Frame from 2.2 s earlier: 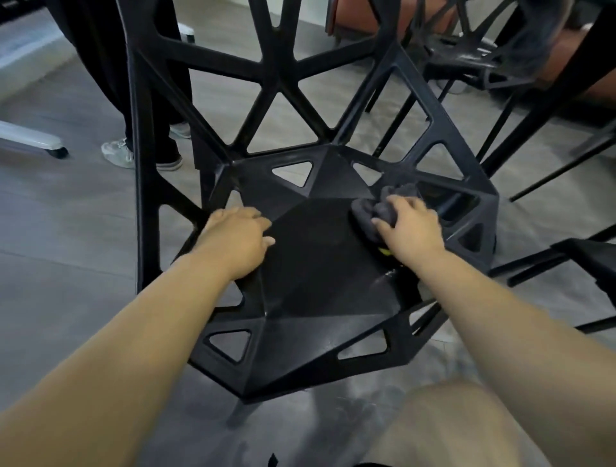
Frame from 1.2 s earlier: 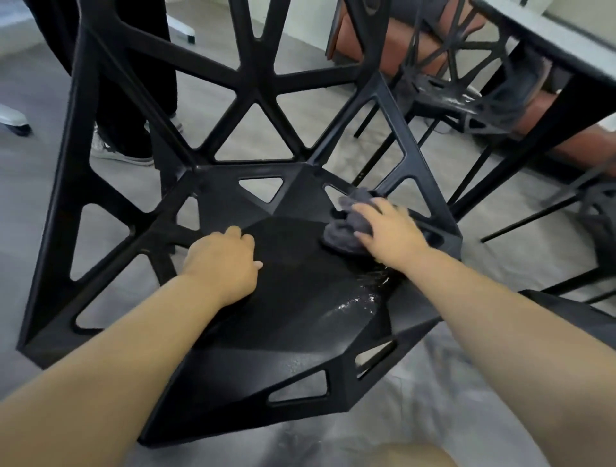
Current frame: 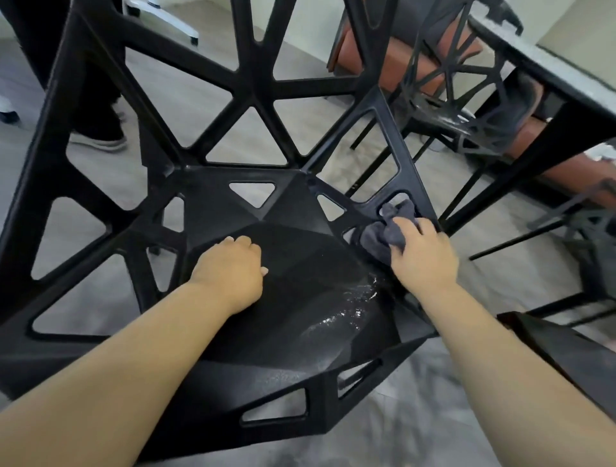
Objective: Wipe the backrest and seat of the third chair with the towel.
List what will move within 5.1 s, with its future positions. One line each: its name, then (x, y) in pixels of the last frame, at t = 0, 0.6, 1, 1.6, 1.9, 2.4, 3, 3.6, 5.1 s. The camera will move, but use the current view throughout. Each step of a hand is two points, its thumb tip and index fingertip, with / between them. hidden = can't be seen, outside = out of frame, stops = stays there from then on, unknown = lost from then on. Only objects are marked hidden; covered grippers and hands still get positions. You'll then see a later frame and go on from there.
grey and yellow towel: (385, 231) (397, 243) (303, 303) (234, 330) (346, 286) (317, 314) (304, 337) (338, 344) (355, 364)
left hand: (267, 261)/(252, 252) (262, 266)/(248, 250) (261, 267)/(249, 252) (179, 330)/(187, 305) (170, 337)/(168, 326) (156, 338)/(156, 328) (131, 323)/(108, 330) (102, 330)/(89, 340) (277, 428)/(298, 337)
right hand: (394, 245)/(398, 220) (400, 259)/(406, 229) (304, 318)/(312, 275) (236, 361)/(240, 302) (348, 292)/(369, 265) (312, 331)/(337, 291) (294, 351)/(335, 316) (335, 355)/(377, 324) (349, 381)/(382, 340)

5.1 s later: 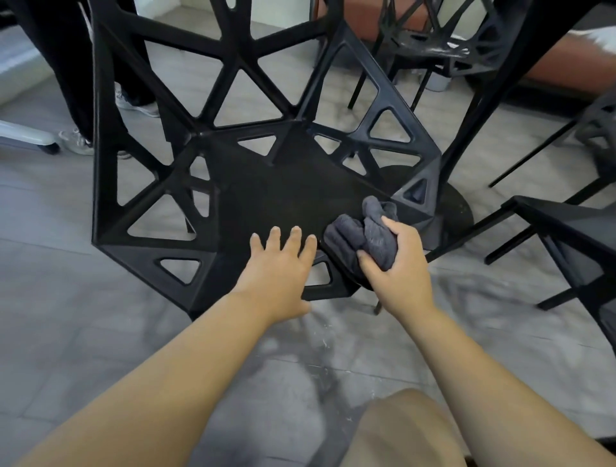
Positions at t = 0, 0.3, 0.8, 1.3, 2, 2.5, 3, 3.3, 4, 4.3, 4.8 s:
grey and yellow towel: (362, 239) (341, 265) (383, 250) (421, 183) (360, 178) (329, 163) (328, 181) (321, 186) (345, 73) (364, 87) (379, 149)
black lattice chair: (272, 168) (258, 181) (241, 202) (249, 188) stops
left hand: (311, 295)/(313, 228) (279, 310)/(293, 245) (273, 334)/(264, 289) (304, 279)/(294, 261) (298, 247)/(281, 235) (300, 242)/(286, 223) (293, 237)/(280, 236) (283, 210)/(272, 206) (287, 193)/(268, 176) (287, 194)/(268, 172) (302, 201)/(293, 183)
right hand: (359, 251)/(380, 216) (342, 281)/(358, 239) (386, 266)/(401, 228) (425, 197)/(434, 164) (360, 190)/(364, 158) (332, 168)/(330, 143) (335, 186)/(327, 162) (329, 190)/(320, 165) (354, 82)/(346, 47) (370, 89)/(367, 57) (393, 165)/(377, 137)

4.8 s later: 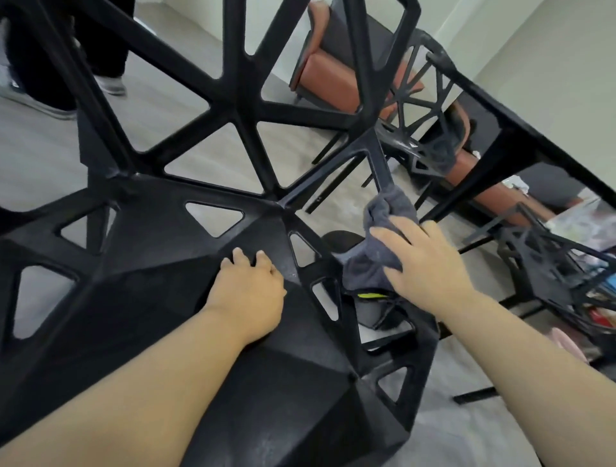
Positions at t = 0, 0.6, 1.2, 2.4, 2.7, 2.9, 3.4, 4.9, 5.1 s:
grey and yellow towel: (378, 246) (391, 290) (378, 379) (310, 254) (307, 278) (308, 297) (200, 217) (147, 210) (232, 227)
left hand: (279, 284)/(268, 255) (302, 302)/(293, 283) (298, 303)/(289, 279) (263, 297)/(250, 287) (250, 315)/(243, 285) (227, 334)/(221, 304) (100, 261)/(89, 220) (105, 239)/(79, 182) (124, 246)/(104, 192)
right hand: (389, 267)/(379, 233) (394, 313)/(398, 279) (380, 394)/(394, 361) (307, 276)/(295, 247) (313, 291)/(298, 267) (315, 310)/(296, 292) (202, 213)/(194, 185) (139, 219)/(139, 194) (223, 229)/(233, 210)

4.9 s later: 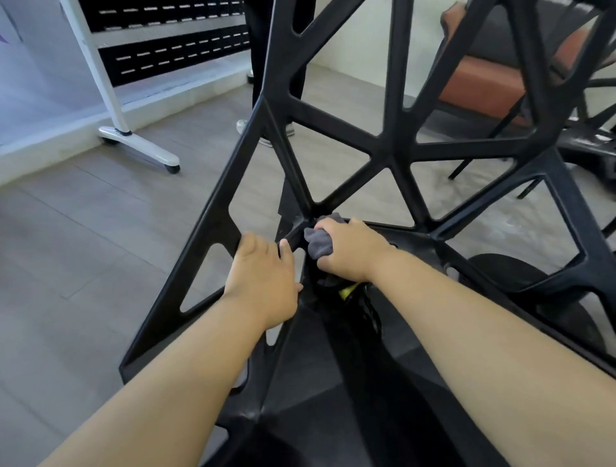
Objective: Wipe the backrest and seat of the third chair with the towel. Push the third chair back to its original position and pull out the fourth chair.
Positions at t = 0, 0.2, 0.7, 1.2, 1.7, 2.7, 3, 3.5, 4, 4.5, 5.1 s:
grey and yellow towel: (325, 250) (390, 263) (417, 261) (409, 263) (440, 314) hidden hidden hidden outside outside outside
black lattice chair: (361, 284) (361, 284) (361, 284) (361, 284) (361, 284) (361, 284) (361, 284) (361, 284) (361, 284) (361, 284) (403, 272)
left hand: (302, 275)/(286, 232) (313, 280)/(299, 238) (361, 287)/(342, 250) (364, 287)/(342, 252) (345, 311)/(323, 297) unknown
right hand: (321, 258)/(319, 237) (382, 265)/(389, 247) (407, 253)/(415, 239) (403, 250)/(417, 238) (435, 293)/(427, 291) unknown

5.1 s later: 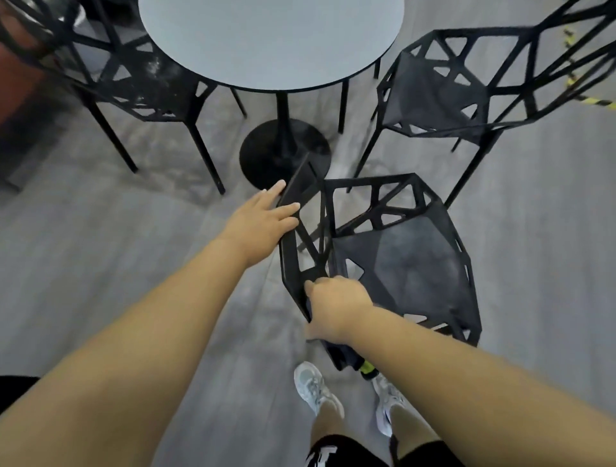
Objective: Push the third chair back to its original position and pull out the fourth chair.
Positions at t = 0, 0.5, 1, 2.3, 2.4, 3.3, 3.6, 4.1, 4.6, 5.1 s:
grey and yellow towel: (352, 356) (392, 386) (458, 334) (582, 281) (578, 257) (247, 164) (200, 131) (34, 3) outside outside
black lattice chair: (375, 260) (370, 264) (339, 258) (360, 232) (362, 233) (354, 225) (354, 225) (354, 225) hidden hidden
left hand: (282, 228)/(302, 212) (274, 279)/(284, 268) (292, 385)/(283, 379) (442, 323)/(429, 314) (428, 325)/(411, 314) (92, 244)/(87, 237) (30, 196)/(30, 194) outside outside outside
right hand: (310, 320)/(314, 299) (340, 370)/(338, 341) (409, 399)/(371, 369) (544, 249)/(530, 241) (542, 225)/(529, 215) (210, 134)/(237, 102) (166, 77)/(186, 68) outside outside outside

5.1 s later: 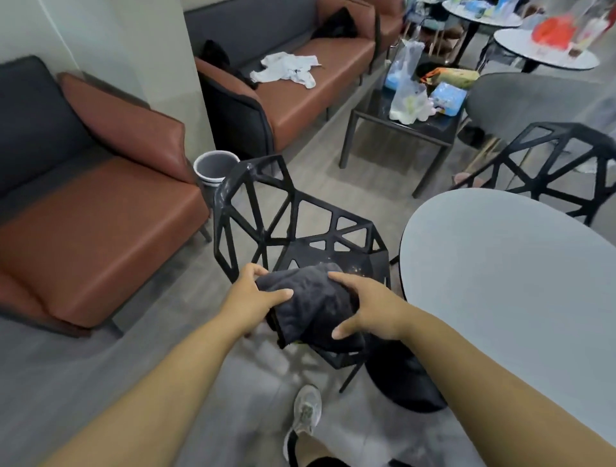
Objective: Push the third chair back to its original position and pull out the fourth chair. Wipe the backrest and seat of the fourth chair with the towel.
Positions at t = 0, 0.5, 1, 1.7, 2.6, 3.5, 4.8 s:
grey and yellow towel: (308, 303) (335, 240) (294, 228) (263, 209) (267, 169) (260, 143) (217, 146)
black lattice chair: (298, 250) (294, 264) (290, 273) (287, 247) (285, 224) (273, 194) (278, 191)
left hand: (294, 290)/(271, 278) (268, 257)/(252, 250) (223, 254)/(211, 241) (203, 197)/(204, 185) (211, 147)/(214, 142) (203, 146)/(206, 154) (204, 156)/(206, 152)
right hand: (333, 338)/(323, 275) (338, 238)/(345, 232) (297, 218)/(305, 214) (271, 203)/(276, 199) (261, 159)/(279, 155) (252, 123)/(268, 113) (214, 146)/(212, 128)

